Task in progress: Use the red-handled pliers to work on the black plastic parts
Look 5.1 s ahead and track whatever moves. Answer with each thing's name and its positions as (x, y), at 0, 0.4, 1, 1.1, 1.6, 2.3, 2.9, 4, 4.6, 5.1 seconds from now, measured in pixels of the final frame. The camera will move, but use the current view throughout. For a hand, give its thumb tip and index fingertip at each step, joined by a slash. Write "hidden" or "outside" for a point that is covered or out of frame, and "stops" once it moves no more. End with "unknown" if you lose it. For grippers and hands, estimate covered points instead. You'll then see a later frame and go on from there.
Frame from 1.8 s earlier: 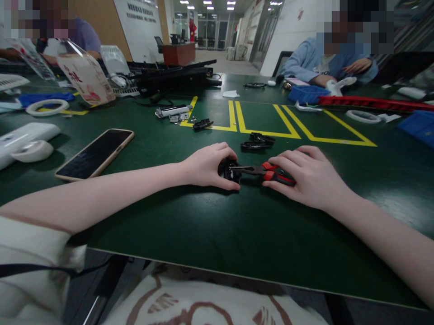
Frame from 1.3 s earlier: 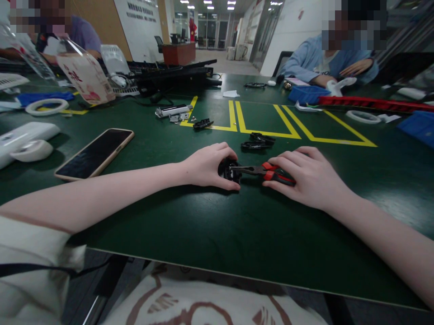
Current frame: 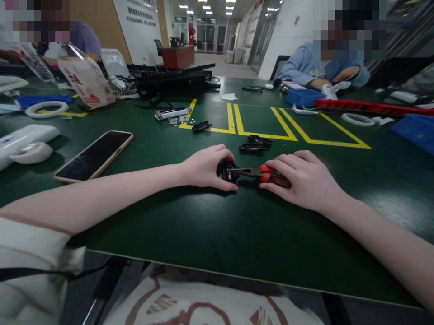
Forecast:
right hand: (260, 184)/(263, 166) (258, 183)/(261, 166) (260, 184)/(263, 166) (259, 184)/(262, 167) (261, 185)/(263, 168) (271, 173)/(257, 148) (274, 171)/(261, 162) (273, 173)/(266, 164) (264, 182)/(267, 165) (260, 182)/(262, 166)

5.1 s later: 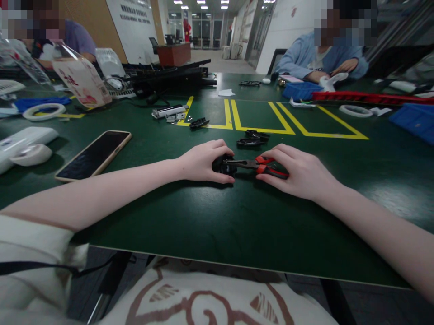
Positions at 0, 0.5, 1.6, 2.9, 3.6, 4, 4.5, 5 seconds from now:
red-handled pliers: (258, 165) (255, 166) (257, 167) (257, 169) (266, 169) (263, 169) (259, 171) (259, 172)
left hand: (232, 181)/(235, 158) (233, 181)/(235, 159) (233, 187)/(238, 155) (237, 194)/(230, 162) (224, 190)/(235, 142) (223, 179)/(226, 166) stops
right hand: (258, 175)/(260, 160) (256, 176)/(257, 160) (257, 177)/(258, 163) (259, 176)/(260, 162) (270, 171)/(263, 162) (253, 176)/(265, 168) (251, 181)/(250, 163) (251, 180)/(252, 168)

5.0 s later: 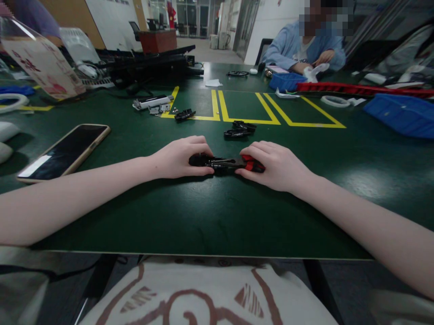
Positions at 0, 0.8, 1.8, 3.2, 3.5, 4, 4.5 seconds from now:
left hand: (213, 171)/(212, 161) (214, 173)/(212, 162) (221, 173)/(213, 163) stops
right hand: (238, 170)/(239, 158) (240, 170)/(240, 159) (243, 170)/(242, 164) (241, 172)/(244, 167) (244, 172)/(245, 166) (245, 170)/(245, 163) (244, 171)/(242, 162)

